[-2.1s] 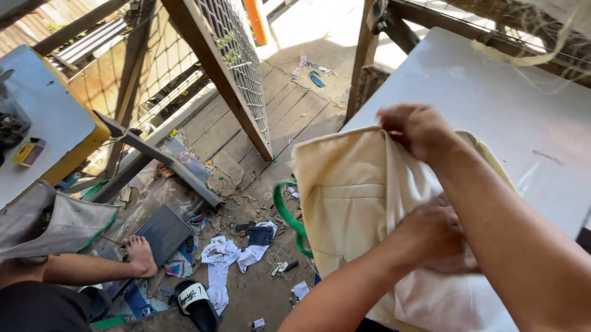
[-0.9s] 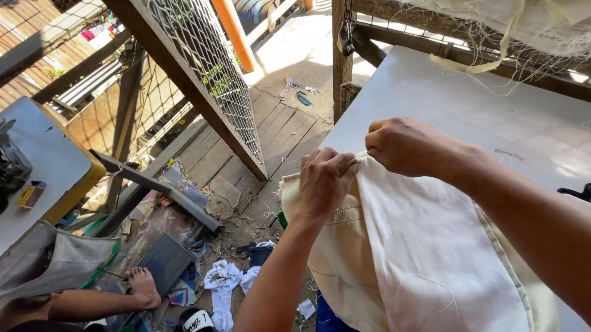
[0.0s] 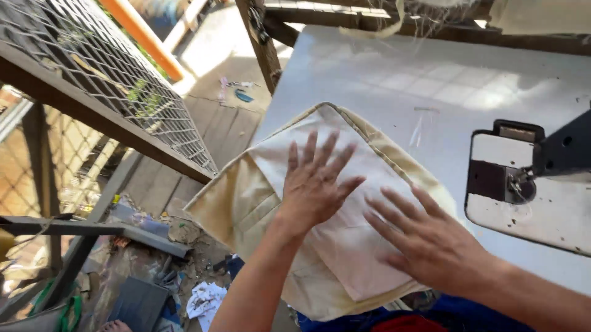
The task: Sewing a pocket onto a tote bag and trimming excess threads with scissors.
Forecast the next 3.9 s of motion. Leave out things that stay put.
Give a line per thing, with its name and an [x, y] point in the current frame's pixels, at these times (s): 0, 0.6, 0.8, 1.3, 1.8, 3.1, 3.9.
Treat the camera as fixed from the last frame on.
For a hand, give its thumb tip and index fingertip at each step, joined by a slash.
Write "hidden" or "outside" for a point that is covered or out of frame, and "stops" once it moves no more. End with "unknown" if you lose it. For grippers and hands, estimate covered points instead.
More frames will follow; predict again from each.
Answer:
cream tote bag with green handles: [323, 217] [328, 204] [329, 199] [332, 213] [336, 218] outside [402, 161]
left hand: [339, 170]/[336, 144] [377, 138]/[368, 112] [372, 116]/[355, 95] [356, 143]/[356, 118] [337, 147]/[323, 121] outside [329, 166]/[299, 141]
right hand: [391, 250]/[374, 208] [377, 255]/[367, 248] [346, 282]/[349, 247] [420, 213]/[452, 162] [397, 298]/[396, 252] unknown

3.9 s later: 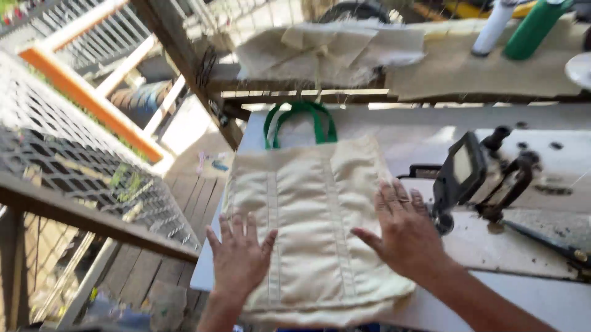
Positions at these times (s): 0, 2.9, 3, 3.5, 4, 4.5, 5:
cream tote bag with green handles: [309, 226] [267, 212] stops
white fabric pocket piece: [388, 44] [429, 9] [437, 6] outside outside [380, 319] [434, 320]
left hand: [276, 232]/[250, 213] outside [414, 24]/outside [419, 46]/outside outside [342, 212]/[361, 200] outside/[467, 290]

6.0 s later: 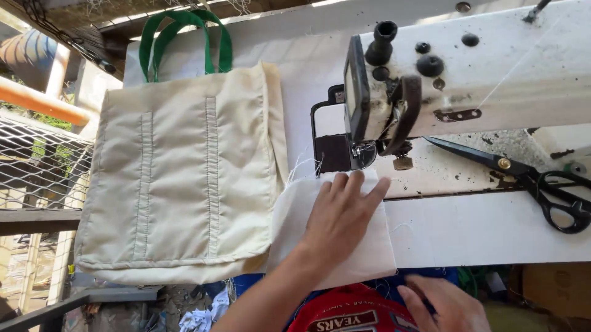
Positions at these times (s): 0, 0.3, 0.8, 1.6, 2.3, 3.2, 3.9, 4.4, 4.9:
white fabric pocket piece: [334, 226] [335, 237] [394, 245] [392, 251] [392, 252] [386, 243] [384, 239] [391, 237] [395, 240]
left hand: [355, 203]/[384, 179] [356, 182]/[357, 195] [332, 198]/[326, 204] [311, 202]/[327, 193] [336, 198]/[327, 202] [325, 182]/[325, 183] [321, 182]/[322, 183] [335, 187]/[334, 175] [329, 185]/[331, 182]
right hand: [401, 286]/[405, 280] [387, 281]/[386, 289] [449, 209]/[447, 197] [447, 215]/[439, 211] [451, 206]/[452, 208] [439, 193]/[438, 190] [446, 192]/[441, 184] [432, 194]/[442, 191] [430, 186]/[429, 180]

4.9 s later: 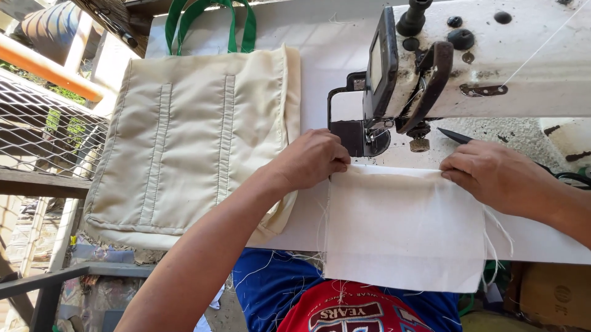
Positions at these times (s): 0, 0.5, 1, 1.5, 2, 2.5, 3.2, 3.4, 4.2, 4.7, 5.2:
white fabric pocket piece: [405, 226] [400, 227] [399, 227] [398, 227] [394, 225] [393, 226] [375, 230] [356, 228] [331, 209] [324, 200] [310, 191]
left hand: [345, 167]/[347, 165] [342, 160]/[344, 164] [343, 159]/[345, 165] [345, 155]/[338, 167] [341, 155]/[346, 160] [342, 153]/[345, 161] [372, 185]/[363, 160] [373, 186]/[379, 161] [358, 165]/[368, 152] [360, 164]/[370, 148] [365, 253]/[347, 257]
right hand: [445, 177]/[444, 171] [446, 181]/[435, 178] [382, 173]/[386, 176] [386, 168]/[390, 174] [387, 166]/[387, 165] [392, 166]/[379, 162] [387, 197]/[394, 201] [385, 204]/[393, 207] [355, 208]/[368, 174] [359, 203]/[363, 162] [384, 192]/[367, 175]

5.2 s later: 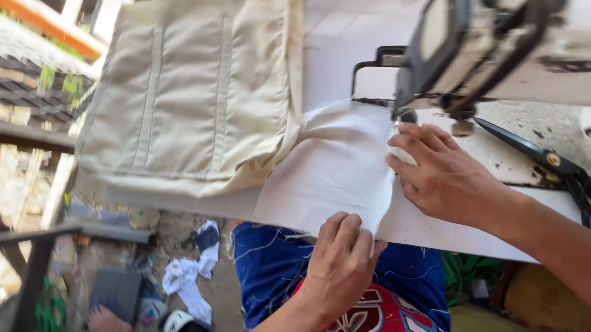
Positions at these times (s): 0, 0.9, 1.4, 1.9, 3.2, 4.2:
white fabric pocket piece: [328, 171] [326, 180] [330, 178] [326, 177] [340, 175] [358, 186]
left hand: [384, 240]/[363, 243] [374, 259]/[356, 250] [364, 254]/[361, 256] [373, 254]/[362, 253] [390, 294]/[378, 281] [391, 166]/[398, 168]
right hand: [406, 179]/[390, 159] [371, 242]/[366, 239] [376, 242]/[374, 240] [373, 245]/[373, 240] [390, 262]/[383, 246] [413, 272]/[394, 247]

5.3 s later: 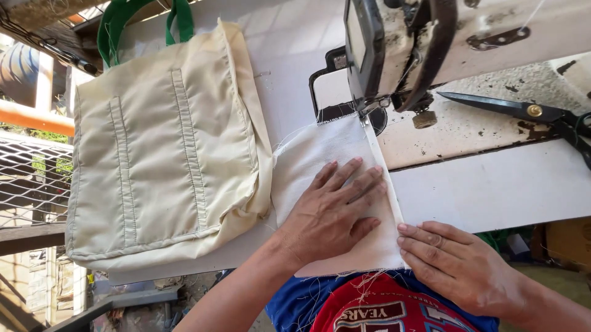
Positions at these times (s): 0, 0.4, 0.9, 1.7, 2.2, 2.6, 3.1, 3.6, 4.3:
white fabric pocket piece: [334, 196] [334, 196] [333, 194] [321, 172] [319, 150] [312, 127] [309, 117] [307, 86] [294, 61]
left hand: [378, 221]/[384, 184] [382, 194]/[376, 159] [372, 227]/[383, 191] [358, 197]/[373, 171] [350, 186]/[374, 169] [347, 191]/[374, 169] [348, 177]/[369, 167] [329, 166]/[372, 154] [332, 123]/[353, 117]
right hand: [412, 276]/[397, 252] [407, 275]/[392, 251] [413, 269]/[393, 252] [396, 235]/[379, 225] [384, 203]/[375, 195] [377, 185]/[370, 176] [385, 202]/[371, 169] [377, 191]/[373, 151] [378, 171]/[378, 131]

